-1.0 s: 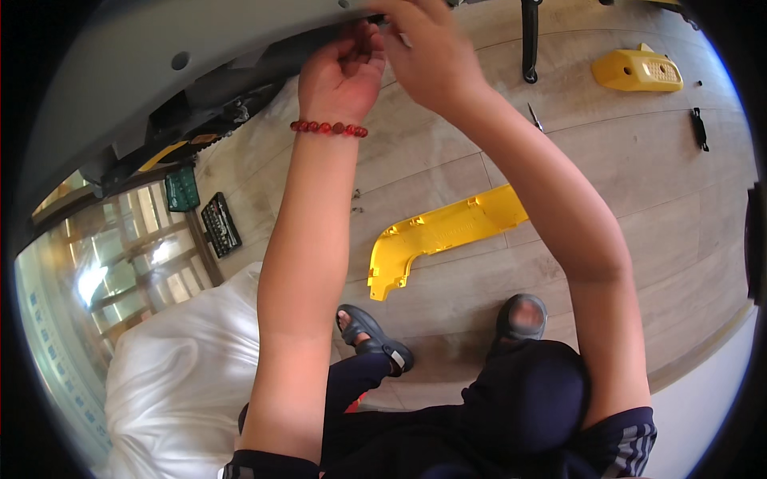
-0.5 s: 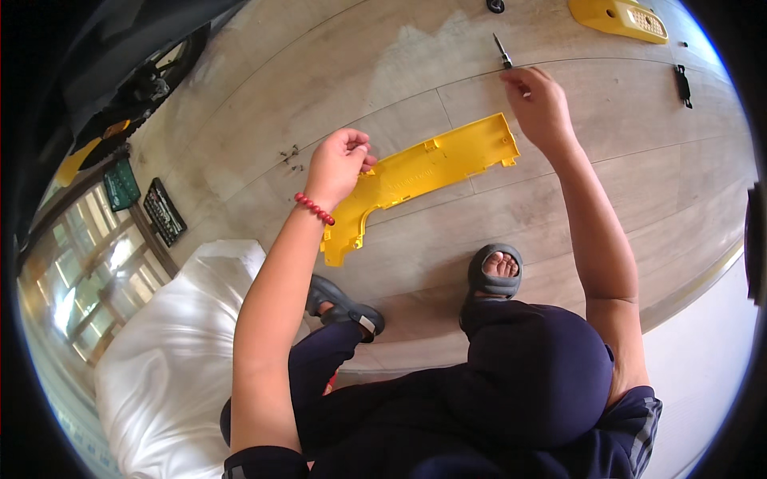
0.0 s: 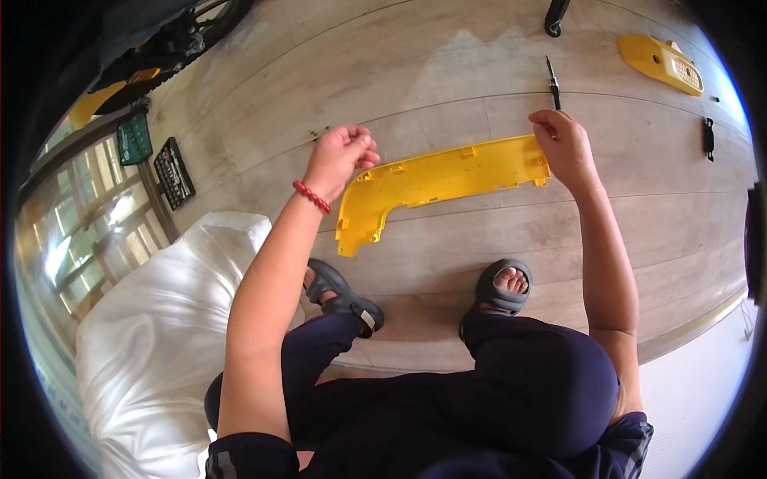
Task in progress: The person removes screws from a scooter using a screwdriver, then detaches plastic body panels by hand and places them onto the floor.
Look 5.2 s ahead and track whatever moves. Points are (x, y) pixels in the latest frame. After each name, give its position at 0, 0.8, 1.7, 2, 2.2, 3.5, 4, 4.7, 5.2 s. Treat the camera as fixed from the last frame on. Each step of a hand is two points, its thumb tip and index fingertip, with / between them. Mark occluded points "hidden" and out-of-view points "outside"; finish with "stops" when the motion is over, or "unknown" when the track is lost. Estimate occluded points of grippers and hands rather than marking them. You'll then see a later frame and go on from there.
left hand: (366, 141)/(371, 137) (316, 147)/(312, 146) (304, 145)/(298, 139) (272, 142)/(267, 140) (264, 160)/(260, 158) (256, 333)/(259, 319) (238, 453)/(243, 438) outside/(256, 474) outside
right hand: (540, 125)/(534, 116) (536, 124)/(529, 116) (551, 126)/(543, 117) (512, 258)/(517, 257) (484, 279)/(490, 274) (501, 292)/(519, 277) (494, 387)/(486, 384) (571, 477)/(562, 468) outside

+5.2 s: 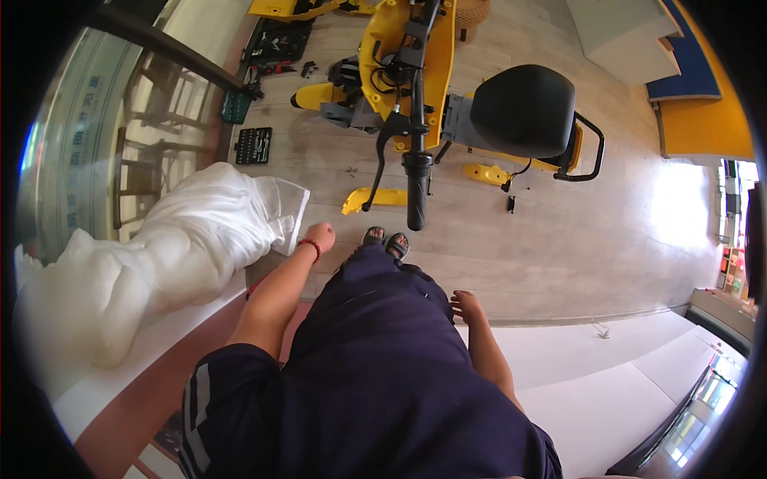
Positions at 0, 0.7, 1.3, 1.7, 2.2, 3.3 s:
left hand: (331, 229)/(329, 231) outside unknown
right hand: (454, 291)/(453, 291) (462, 299)/(461, 298) (445, 325)/(442, 324) (475, 315)/(472, 314) (519, 322)/(514, 322) (571, 313)/(565, 312)

